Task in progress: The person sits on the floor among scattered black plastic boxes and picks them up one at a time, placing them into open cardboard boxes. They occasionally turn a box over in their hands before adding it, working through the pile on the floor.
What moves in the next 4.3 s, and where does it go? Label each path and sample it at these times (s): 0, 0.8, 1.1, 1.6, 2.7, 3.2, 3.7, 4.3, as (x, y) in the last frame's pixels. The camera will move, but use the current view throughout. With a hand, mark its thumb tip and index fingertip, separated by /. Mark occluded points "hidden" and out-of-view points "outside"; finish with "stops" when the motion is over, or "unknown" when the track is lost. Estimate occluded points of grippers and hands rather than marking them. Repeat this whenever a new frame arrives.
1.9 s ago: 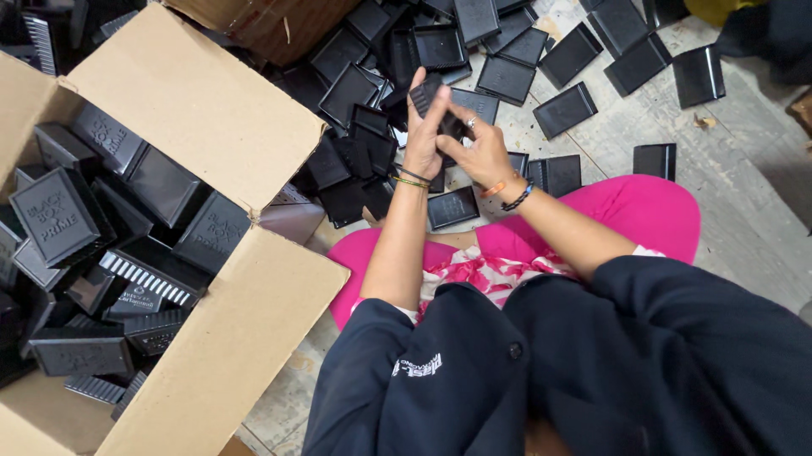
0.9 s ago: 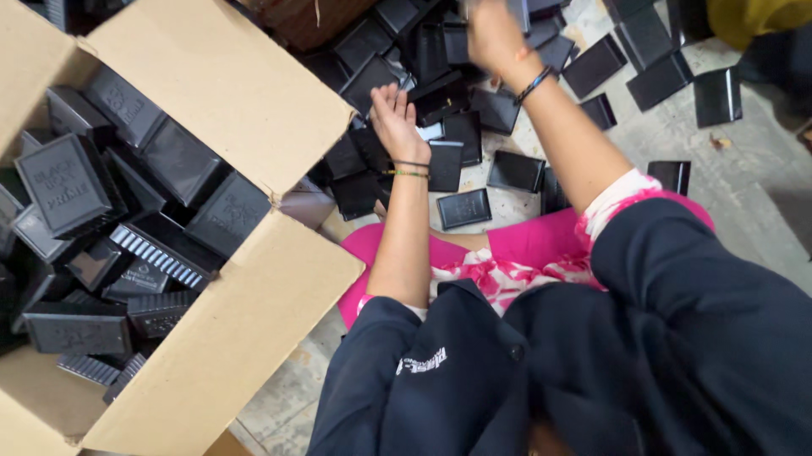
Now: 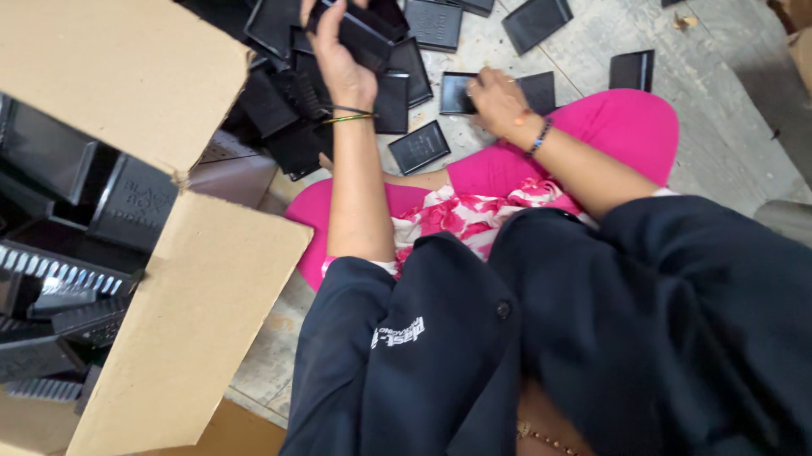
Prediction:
black plastic box half: (357, 33) (372, 19) (425, 38) hidden hidden hidden hidden hidden
black ribbed plastic box: (534, 92) (508, 93) (462, 62) (469, 14) outside hidden hidden hidden
black plastic box: hidden hidden hidden hidden hidden hidden (319, 17) outside
left hand: (332, 6)/outside (384, 26)/(365, 10) (413, 14)/outside outside (295, 3)/outside (262, 39)/(258, 27) outside outside
right hand: (473, 108)/(468, 87) (488, 105)/(517, 36) (439, 63)/(465, 8) (445, 12)/outside outside outside outside outside

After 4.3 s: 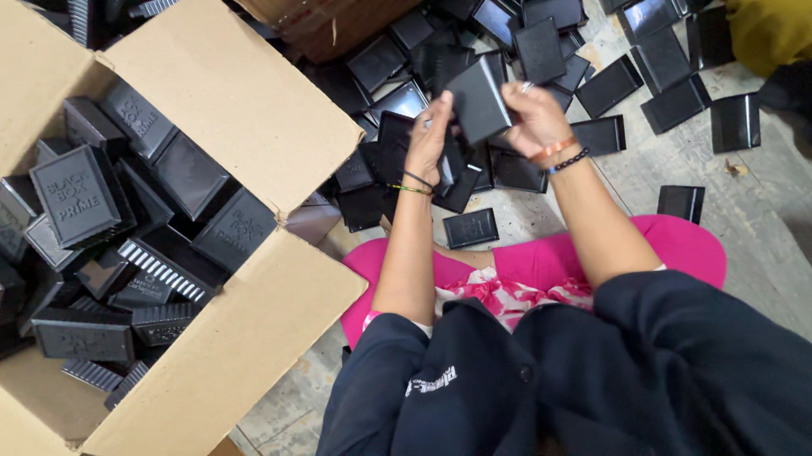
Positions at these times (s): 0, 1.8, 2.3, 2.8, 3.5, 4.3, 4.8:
black ribbed plastic box: hidden (401, 133) (396, 123) (416, 131) (455, 113) (444, 139) (466, 98)
black embossed plastic box: hidden hidden (427, 92) (480, 82) stops
left hand: (445, 100)/(451, 103) (357, 127)/(362, 119) (400, 98)/(381, 100) (383, 104)/(379, 94) (461, 107)/(436, 83) (391, 107)/(433, 99) (378, 111)/(417, 108)
right hand: (501, 87)/(494, 91) (380, 54)/(379, 50) (443, 82)/(442, 75) (460, 139)/(455, 107) (462, 148)/(476, 121) (450, 176)/(456, 131) (487, 114)/(496, 93)

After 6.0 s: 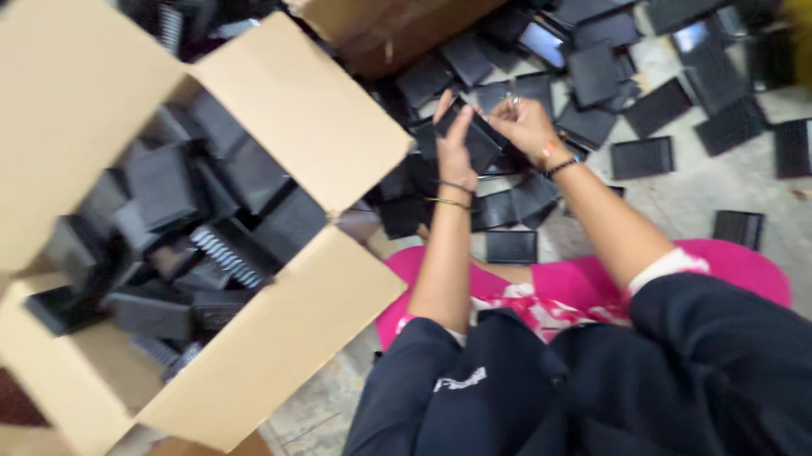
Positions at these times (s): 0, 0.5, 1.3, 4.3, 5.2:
black embossed plastic box: (472, 133) (487, 147) (507, 121) hidden hidden
black plastic box lid: hidden (508, 92) (516, 124) hidden hidden
left hand: (469, 112)/(454, 95) (471, 100)/(463, 101) (474, 104)/(488, 111) (434, 115)/(442, 114) (453, 109)/(449, 109)
right hand: (477, 123)/(483, 123) (518, 84)/(513, 90) (502, 150)/(516, 116) outside (483, 180)/(493, 157)

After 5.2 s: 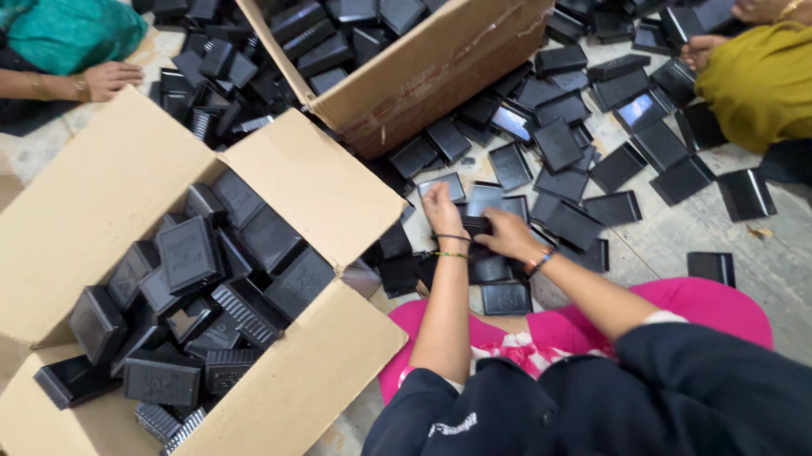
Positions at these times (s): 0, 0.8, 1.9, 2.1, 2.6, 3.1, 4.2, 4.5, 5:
black plastic box tray: (477, 224) (453, 207) (515, 212) (492, 214) (548, 225) (513, 207) (455, 405) outside outside
left hand: (442, 177)/(438, 178) (441, 183)/(421, 185) (500, 201)/(516, 173) (473, 204)/(493, 175) (550, 211)/(567, 182) (502, 195)/(511, 169) (443, 382)/(445, 358) outside outside
right hand: (474, 238)/(482, 217) (484, 220)/(488, 201) (448, 220)/(443, 203) (426, 259)/(414, 240) (442, 226)/(432, 190) (420, 289)/(392, 253) (494, 358)/(494, 330) (473, 374)/(480, 360) (486, 392)/(490, 371)

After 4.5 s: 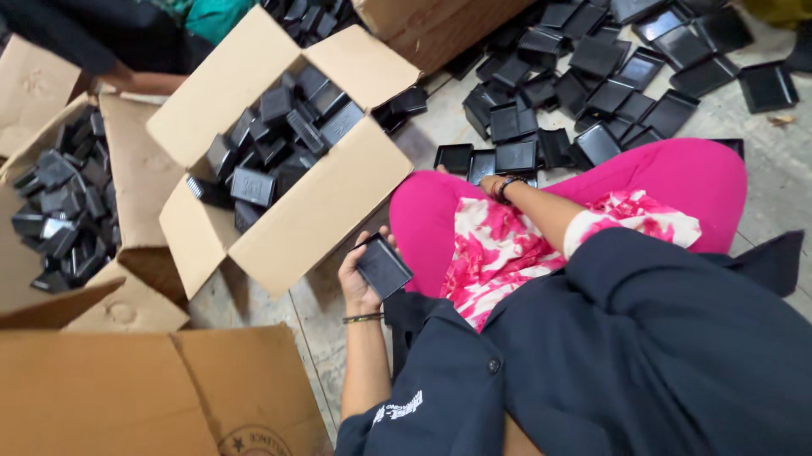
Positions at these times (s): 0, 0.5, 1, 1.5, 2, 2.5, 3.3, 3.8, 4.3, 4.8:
black plastic box tray: (382, 266) (385, 267) (411, 261) (495, 153) (483, 143) (500, 126) (515, 112) (518, 123) (518, 134) hidden
black plastic box lid: (554, 147) (554, 147) (554, 147) (554, 147) (553, 139) (553, 135) (541, 125) (531, 148) hidden hidden
left hand: (363, 248)/(367, 233) (363, 251)/(363, 236) (387, 240)/(389, 225) (454, 106)/(487, 109) (454, 99)/(478, 105) (503, 87)/(502, 83) (507, 74)/(526, 83) (523, 104)/(519, 91) (486, 65)/(487, 68) (432, 77)/(438, 80)
right hand: (464, 200)/(474, 198) (471, 210)/(480, 206) (498, 220)/(501, 213) (530, 214)/(527, 202) (537, 148)/(549, 124) (538, 134)/(548, 103) (538, 126)/(547, 104) (524, 135)/(527, 115) (525, 127)/(522, 136) (473, 82)/(473, 70)

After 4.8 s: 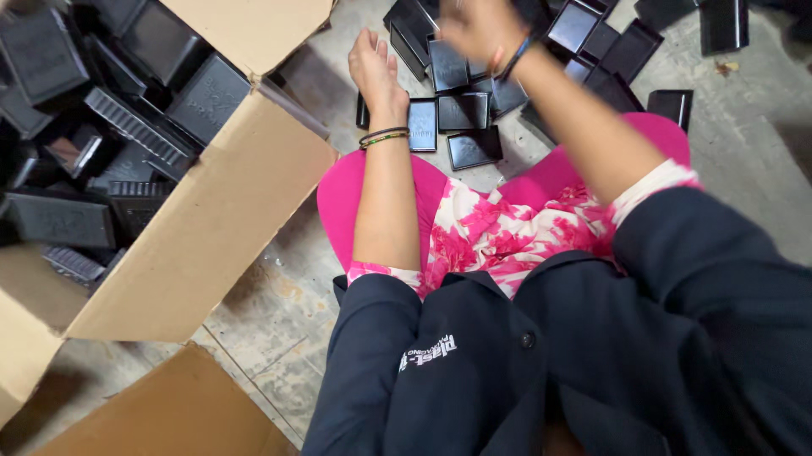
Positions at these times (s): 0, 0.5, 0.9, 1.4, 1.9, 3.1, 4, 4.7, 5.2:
black plastic box: hidden (435, 59) (406, 75) (485, 74) (464, 78) hidden hidden hidden hidden
black ribbed plastic box: hidden hidden hidden hidden hidden hidden (384, 49) (476, 68) (464, 73)
left hand: (358, 17)/(362, 13) (436, 18)/(445, 29) (382, 29)/(369, 34) (486, 48)/(485, 61) (422, 27)/(461, 31) (329, 35)/(336, 33) (379, 21)/(350, 22) (482, 53)/(483, 61) (434, 20)/(461, 41)
right hand: (433, 47)/(431, 25) (443, 70)/(443, 67) (400, 45)/(403, 8) (480, 96)/(511, 51) (469, 107)/(481, 66) (400, 16)/outside (388, 123)/(378, 97) (494, 78)/(499, 63) (472, 95)/(479, 63)

